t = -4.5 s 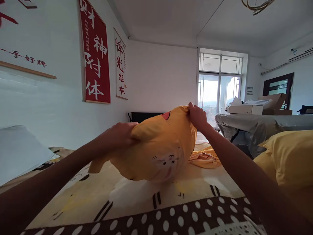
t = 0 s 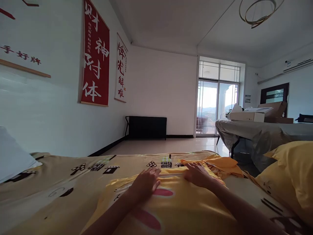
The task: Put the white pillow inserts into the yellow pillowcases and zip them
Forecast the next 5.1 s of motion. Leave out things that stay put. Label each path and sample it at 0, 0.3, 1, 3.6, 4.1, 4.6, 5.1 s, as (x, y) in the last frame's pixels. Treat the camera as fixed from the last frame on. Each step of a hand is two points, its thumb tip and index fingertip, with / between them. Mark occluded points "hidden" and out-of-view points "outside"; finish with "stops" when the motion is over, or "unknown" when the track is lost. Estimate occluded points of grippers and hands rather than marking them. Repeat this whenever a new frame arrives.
pillow in yellow bunny pillowcase: (166, 202) (169, 195) (171, 198) (157, 212) (162, 233) outside (157, 214)
left hand: (158, 182)/(161, 175) (151, 181)/(152, 176) (147, 197)/(147, 205) (117, 207)/(114, 220) (114, 200)/(111, 210) (116, 206)/(114, 209) outside
right hand: (188, 176)/(183, 169) (188, 173)/(187, 178) (202, 182)/(198, 186) (199, 197)/(209, 210) (201, 189)/(210, 200) (198, 199)/(211, 207) (191, 201)/(187, 198)

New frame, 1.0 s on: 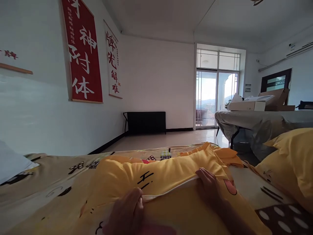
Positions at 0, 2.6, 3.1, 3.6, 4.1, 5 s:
pillow in yellow bunny pillowcase: (166, 196) (154, 209) (157, 232) outside (152, 213) (156, 210)
left hand: (140, 197)/(140, 205) (111, 207)/(109, 219) (106, 201)/(104, 210) (105, 209)/(105, 211) outside (218, 215)/(213, 199)
right hand: (199, 177)/(195, 181) (197, 192)/(207, 204) (199, 184)/(208, 195) (195, 195)/(209, 202) (188, 196)/(184, 193) (206, 179)/(198, 172)

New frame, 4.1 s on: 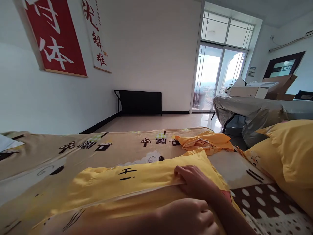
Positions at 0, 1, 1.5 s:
left hand: outside (208, 201)/(204, 185) (206, 179)/(202, 184)
right hand: (181, 183)/(177, 180) (199, 167)/(193, 160) (197, 158)/(192, 158)

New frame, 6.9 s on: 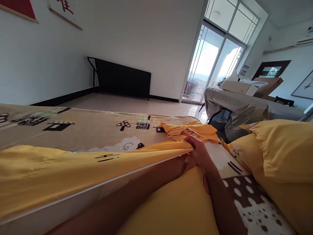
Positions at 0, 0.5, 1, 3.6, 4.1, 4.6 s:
pillow in yellow bunny pillowcase: (122, 189) (121, 188) (120, 188) (114, 190) (118, 183) (120, 176)
right hand: (188, 152)/(184, 146) (188, 151)/(183, 146) (188, 151)/(184, 145) (183, 158)/(187, 161) (186, 157)/(187, 158) (199, 136)/(193, 143)

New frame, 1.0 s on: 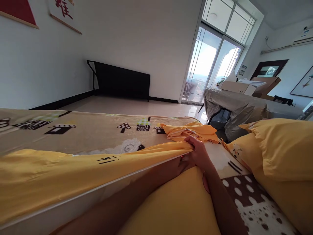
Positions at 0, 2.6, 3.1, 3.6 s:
pillow in yellow bunny pillowcase: (122, 189) (116, 191) (120, 184) (122, 177)
right hand: (188, 152)/(184, 146) (183, 159)/(187, 161) (186, 158)/(187, 159) (199, 137)/(193, 143)

